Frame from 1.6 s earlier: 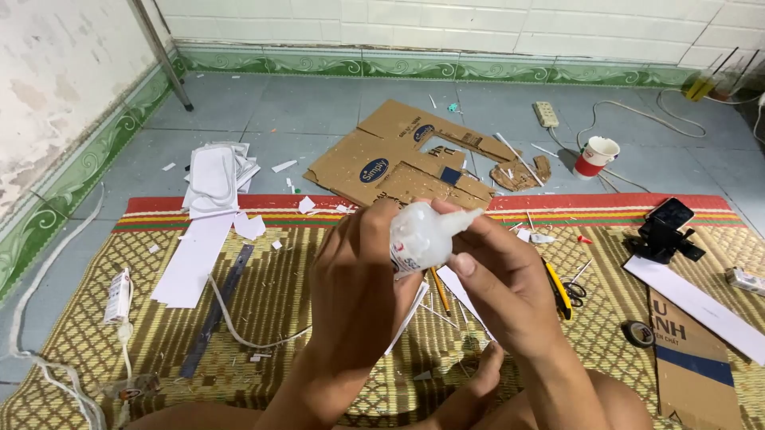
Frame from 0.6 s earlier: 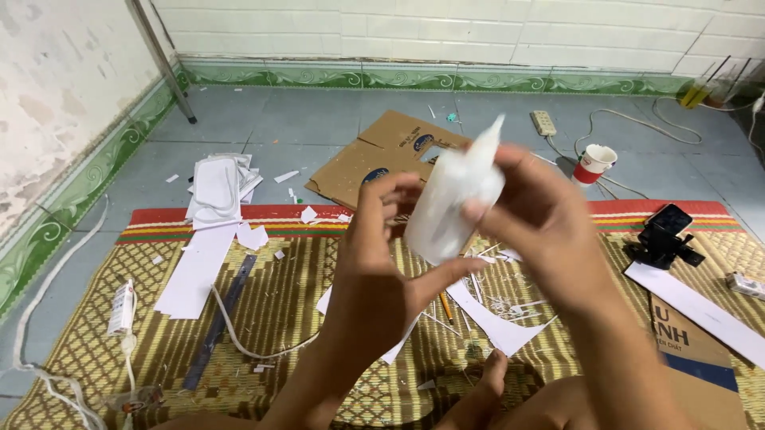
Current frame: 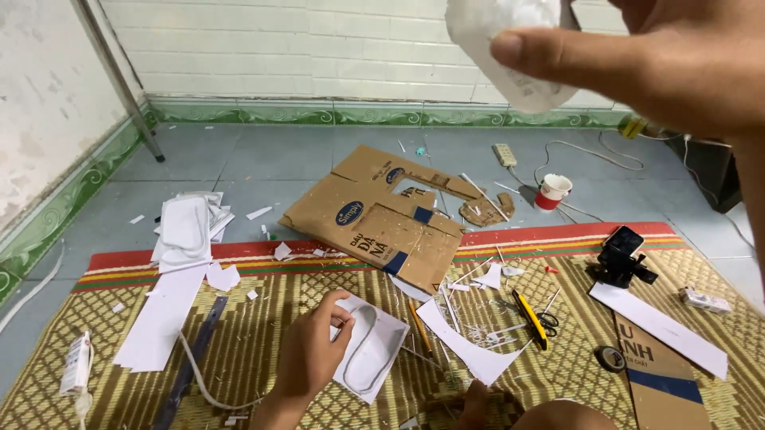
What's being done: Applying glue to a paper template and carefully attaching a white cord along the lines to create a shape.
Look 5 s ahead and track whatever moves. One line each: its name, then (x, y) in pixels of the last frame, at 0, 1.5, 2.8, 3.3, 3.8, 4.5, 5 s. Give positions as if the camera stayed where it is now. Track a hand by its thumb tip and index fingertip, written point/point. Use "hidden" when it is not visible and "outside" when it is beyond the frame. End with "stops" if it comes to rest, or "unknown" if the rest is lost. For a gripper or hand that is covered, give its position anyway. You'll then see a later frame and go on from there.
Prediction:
white glue bottle: (512, 42) (382, 341) (366, 342) (367, 344) (367, 344) (368, 343) (361, 333)
square white paper template: (368, 346) (349, 352) (342, 352) stops
white craft cord: (356, 311) (335, 330) stops
left hand: (348, 325)/(347, 296) (334, 356)/(332, 332) (315, 376)/(318, 355) (319, 379)/(327, 350) (318, 372)/(327, 348) (332, 351)/(334, 346) (332, 349)/(335, 347)
right hand: (512, 61)/outside (374, 346)/(386, 328) (354, 353)/(374, 338) (359, 356)/(376, 337) (357, 355)/(375, 336) (353, 355)/(374, 336) (348, 334)/(376, 326)

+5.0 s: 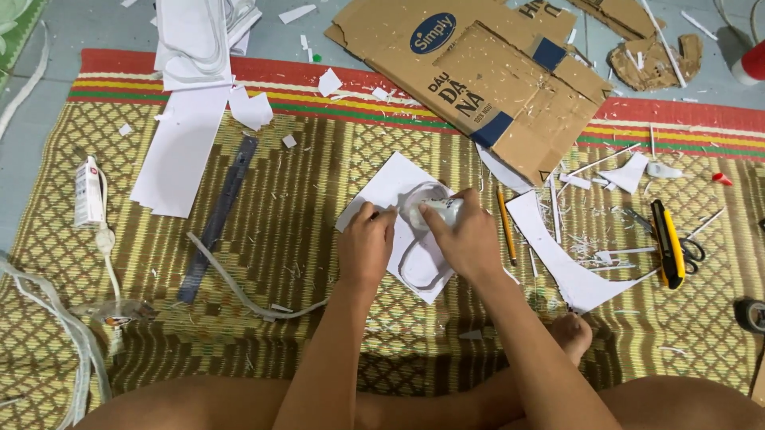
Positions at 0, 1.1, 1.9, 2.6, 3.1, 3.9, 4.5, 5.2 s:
white glue bottle: (433, 210) (427, 228) (422, 210) (432, 222) (426, 220) (432, 216) (429, 197) (435, 205)
right hand: (418, 210)/(451, 205) (425, 226)/(446, 249) (414, 229)/(451, 200) (428, 215)/(454, 227) (412, 230)/(440, 215) (409, 215)/(447, 215) (403, 206)/(438, 189) (411, 201)/(442, 204)

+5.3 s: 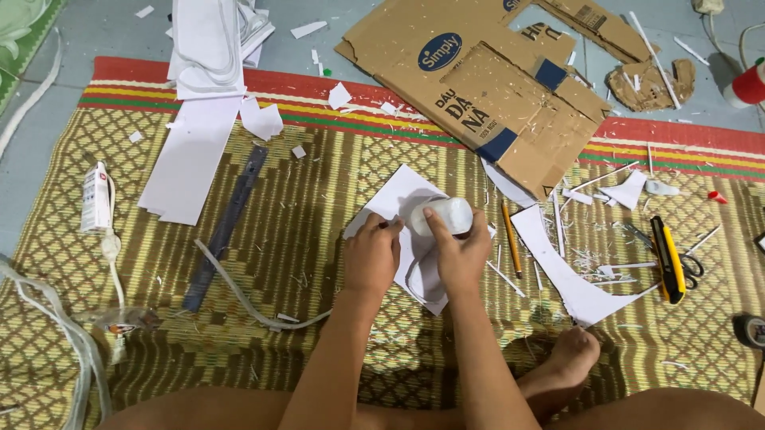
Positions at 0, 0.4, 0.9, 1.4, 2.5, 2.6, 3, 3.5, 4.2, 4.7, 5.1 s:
white glue bottle: (441, 216) (449, 220) (466, 231) (470, 230) (472, 228) (473, 228) (502, 220) (483, 224) (458, 235) (460, 235) (446, 240)
left hand: (395, 235)/(402, 225) (393, 240)/(403, 226) (393, 241)/(398, 226) (387, 239)/(390, 238) (391, 234)/(400, 223) (390, 236)/(400, 224) (389, 237)/(397, 222) (390, 237)/(395, 227) (385, 246)/(391, 232) stops
right hand: (422, 210)/(448, 217) (451, 212)/(470, 212) (474, 218)/(480, 221) (487, 218)/(485, 222) (498, 220)/(484, 221) (498, 220)/(485, 221) (535, 209)/(519, 216) (507, 212)/(499, 221) (457, 229)/(467, 241) (460, 229)/(472, 235) (436, 240)/(455, 237)

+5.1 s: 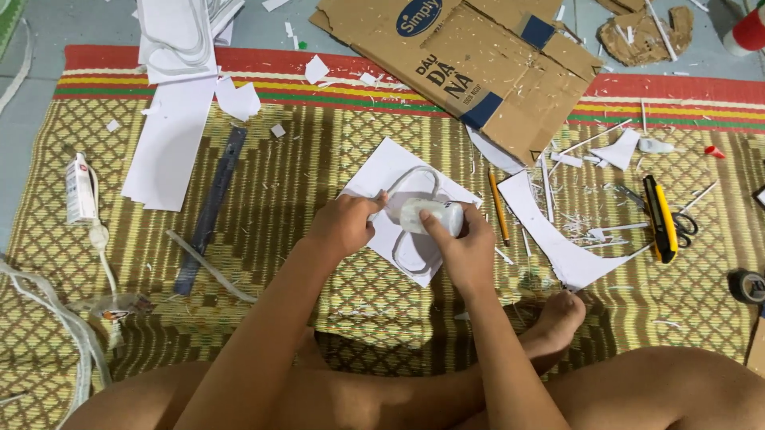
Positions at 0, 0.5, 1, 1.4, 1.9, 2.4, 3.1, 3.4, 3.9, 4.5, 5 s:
white glue bottle: (429, 216) (416, 216) (418, 212) (418, 214) (413, 223) (418, 219) (416, 220) (413, 220) (414, 213) (406, 200) (411, 205)
white craft cord: (391, 191) (387, 194) (388, 196) (388, 196) (388, 196) (388, 197) (388, 198) (388, 196) (387, 197) (376, 214) (378, 213)
right hand: (418, 216)/(439, 213) (406, 215)/(430, 213) (417, 208)/(438, 220) (414, 209)/(442, 217) (407, 220)/(434, 231) (409, 214)/(437, 223) (407, 211)/(431, 225) (406, 213)/(430, 228) (393, 216)/(427, 209) (384, 198)/(425, 191) (395, 203)/(431, 202)

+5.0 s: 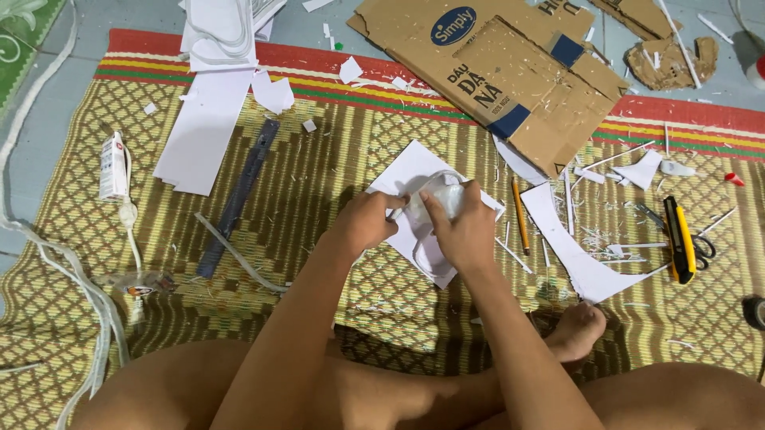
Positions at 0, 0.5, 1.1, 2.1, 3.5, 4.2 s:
white glue bottle: (438, 201) (500, 199) (530, 184) stops
square white paper template: (414, 217) (424, 212) (427, 206) (414, 206) (416, 201) (416, 208)
white craft cord: (400, 207) (410, 189) (412, 185) (400, 198) (392, 208) (390, 217)
left hand: (391, 224)/(401, 206) (387, 219)/(404, 196) (392, 214)/(408, 195) (375, 230)/(393, 203) (379, 231)/(390, 209) (374, 239)/(370, 222)
right hand: (421, 197)/(456, 199) (496, 191)/(518, 189) (517, 196)/(560, 188) (429, 206)/(415, 197) (419, 216)/(402, 208) (423, 219)/(406, 209)

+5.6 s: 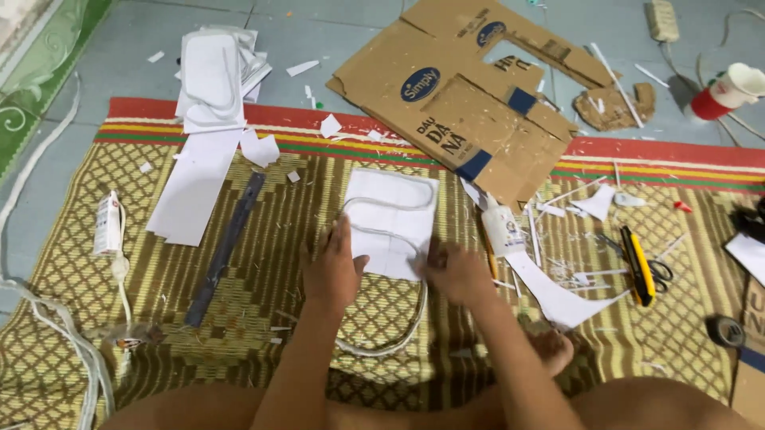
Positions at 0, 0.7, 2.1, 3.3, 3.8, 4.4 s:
white glue bottle: (502, 227) (502, 227) (502, 227) (513, 219) (436, 248) (428, 246)
square white paper template: (390, 223) (363, 246) (383, 274) stops
white craft cord: (399, 238) (405, 229) (415, 228) (422, 229) (409, 230) (401, 233)
left hand: (366, 257)/(344, 218) (376, 263)/(369, 244) (401, 229)/(398, 231) stops
right hand: (419, 272)/(438, 263) (438, 245)/(438, 238) (428, 245)/(432, 243) (502, 230)/(531, 212) (431, 252)/(456, 248) (421, 244)/(450, 247)

